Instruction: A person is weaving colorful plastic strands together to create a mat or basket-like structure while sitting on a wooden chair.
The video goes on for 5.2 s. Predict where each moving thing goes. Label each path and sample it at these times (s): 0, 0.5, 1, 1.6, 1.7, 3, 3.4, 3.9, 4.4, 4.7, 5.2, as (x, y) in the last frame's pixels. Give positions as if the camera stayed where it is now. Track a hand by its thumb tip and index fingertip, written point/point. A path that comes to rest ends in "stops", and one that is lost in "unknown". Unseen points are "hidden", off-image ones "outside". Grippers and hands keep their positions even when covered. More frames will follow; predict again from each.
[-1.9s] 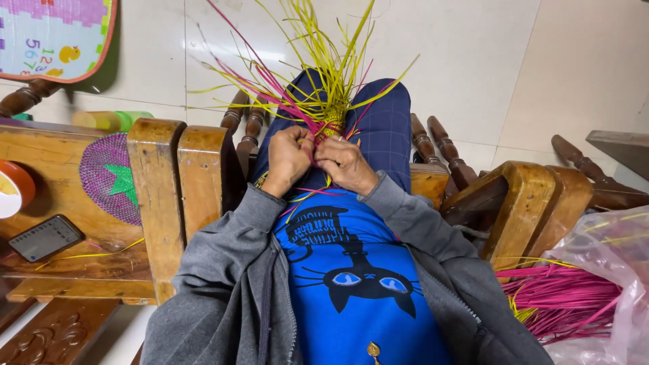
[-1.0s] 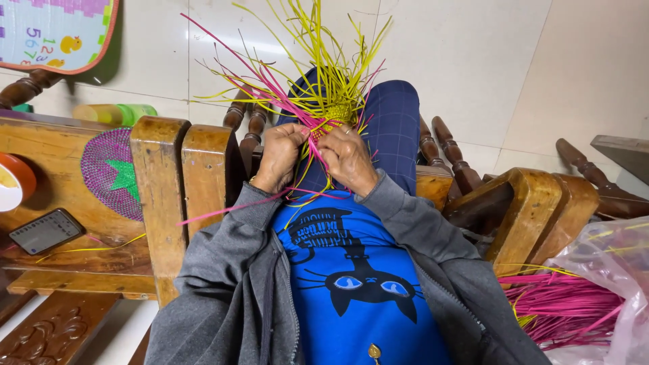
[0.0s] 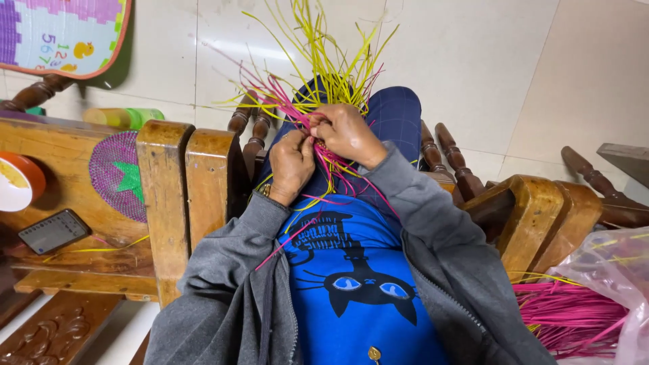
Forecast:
yellow and pink woven piece with loose strands: (331, 114) (335, 125) (332, 121) (333, 120) (333, 121) (327, 118) (327, 118) (327, 128) (329, 128) (327, 122) (324, 121)
right hand: (309, 130)/(308, 130) (313, 172)/(310, 173) (321, 143)/(323, 140) (320, 139)/(317, 145) (318, 143)/(317, 145) (310, 137)/(306, 128) (308, 136)/(304, 134) (325, 151)/(327, 149) (323, 160)/(324, 157) (311, 138)/(306, 142) (303, 137)/(301, 130)

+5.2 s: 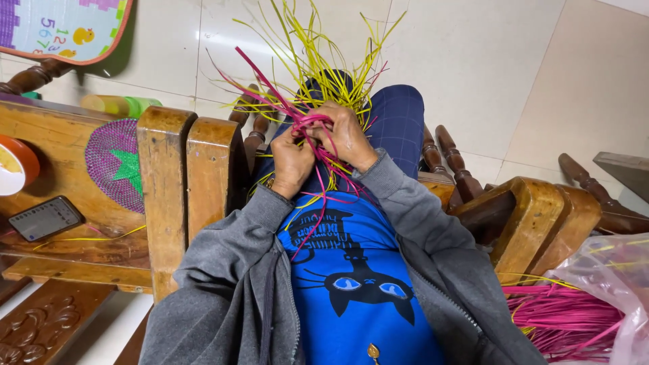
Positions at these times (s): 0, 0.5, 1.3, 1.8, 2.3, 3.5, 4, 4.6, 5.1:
right hand: (308, 131)/(305, 124) (324, 169)/(324, 174) (326, 130)/(322, 127) (323, 134)/(323, 134) (320, 128)/(319, 126) (316, 129)/(321, 126) (326, 171)/(331, 171) (334, 131)/(339, 134) (314, 123)/(316, 126)

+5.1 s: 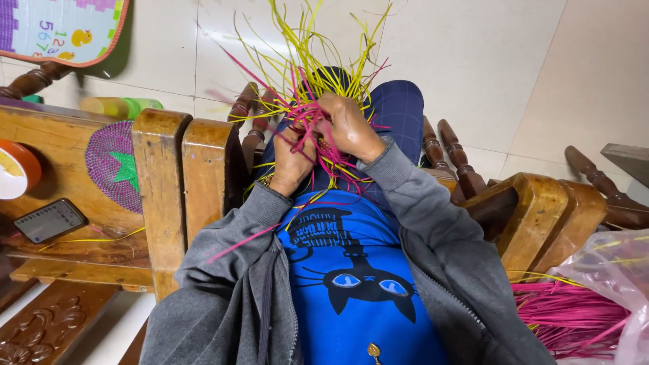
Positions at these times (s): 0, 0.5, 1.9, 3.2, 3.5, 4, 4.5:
right hand: (311, 121)/(313, 125) (320, 173)/(325, 173) (325, 139)/(327, 141) (307, 149)/(310, 143) (319, 183)/(330, 173) (342, 130)/(343, 129) (300, 127)/(307, 136)

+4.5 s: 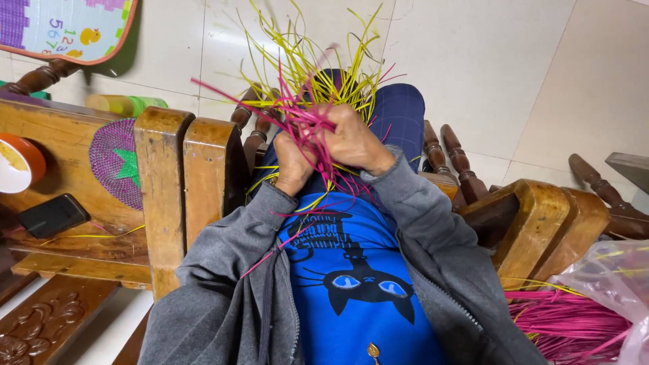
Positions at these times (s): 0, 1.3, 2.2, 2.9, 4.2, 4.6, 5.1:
left hand: (311, 131)/(313, 133) (320, 126)/(324, 127) (320, 122)/(318, 118) (325, 115)/(315, 118) (315, 127)/(316, 129) (310, 124)/(314, 124) (314, 123)/(320, 120)
right hand: (300, 126)/(307, 135) (407, 111)/(442, 69) (327, 118)/(322, 114) (279, 171)/(277, 181) (335, 110)/(335, 110) (320, 125)/(323, 114) (315, 123)/(318, 119)

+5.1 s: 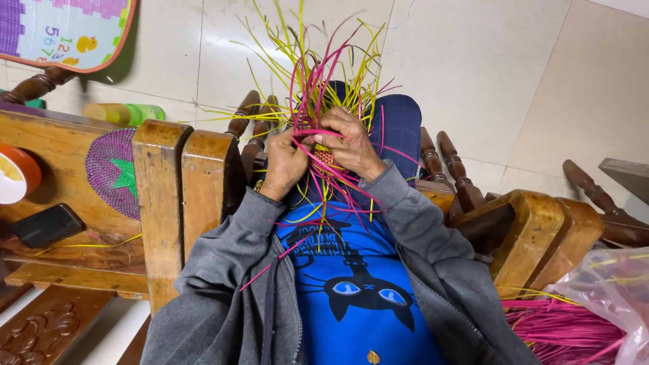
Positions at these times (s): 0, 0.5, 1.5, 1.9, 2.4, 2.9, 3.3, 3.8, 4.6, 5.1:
left hand: (312, 134)/(318, 132) (308, 137)/(313, 136) (313, 131)/(317, 131) (317, 135)/(314, 141) (316, 132)/(320, 134) (302, 103)/(303, 112) (319, 145)/(305, 145) (308, 145)/(313, 153) (307, 146)/(313, 146) (306, 149)/(314, 145)
right hand: (312, 136)/(316, 132) (310, 131)/(313, 130) (323, 132)/(325, 139) (327, 125)/(319, 131) (329, 132)/(326, 137) (331, 172)/(327, 180) (324, 170)/(324, 166) (317, 151)/(305, 146) (319, 143)/(317, 135) (314, 146)/(316, 143)

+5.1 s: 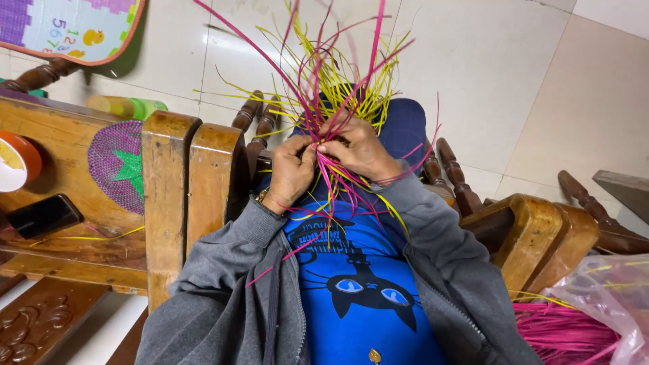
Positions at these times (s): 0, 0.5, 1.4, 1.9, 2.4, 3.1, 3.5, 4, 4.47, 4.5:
right hand: (321, 141)/(323, 138) (324, 145)/(318, 145) (329, 147)/(322, 147) (324, 133)/(321, 128) (328, 150)/(318, 145) (317, 140)/(310, 125) (325, 145)/(319, 149) (314, 129)/(311, 130) (317, 141)/(313, 137) (317, 143)/(313, 139)

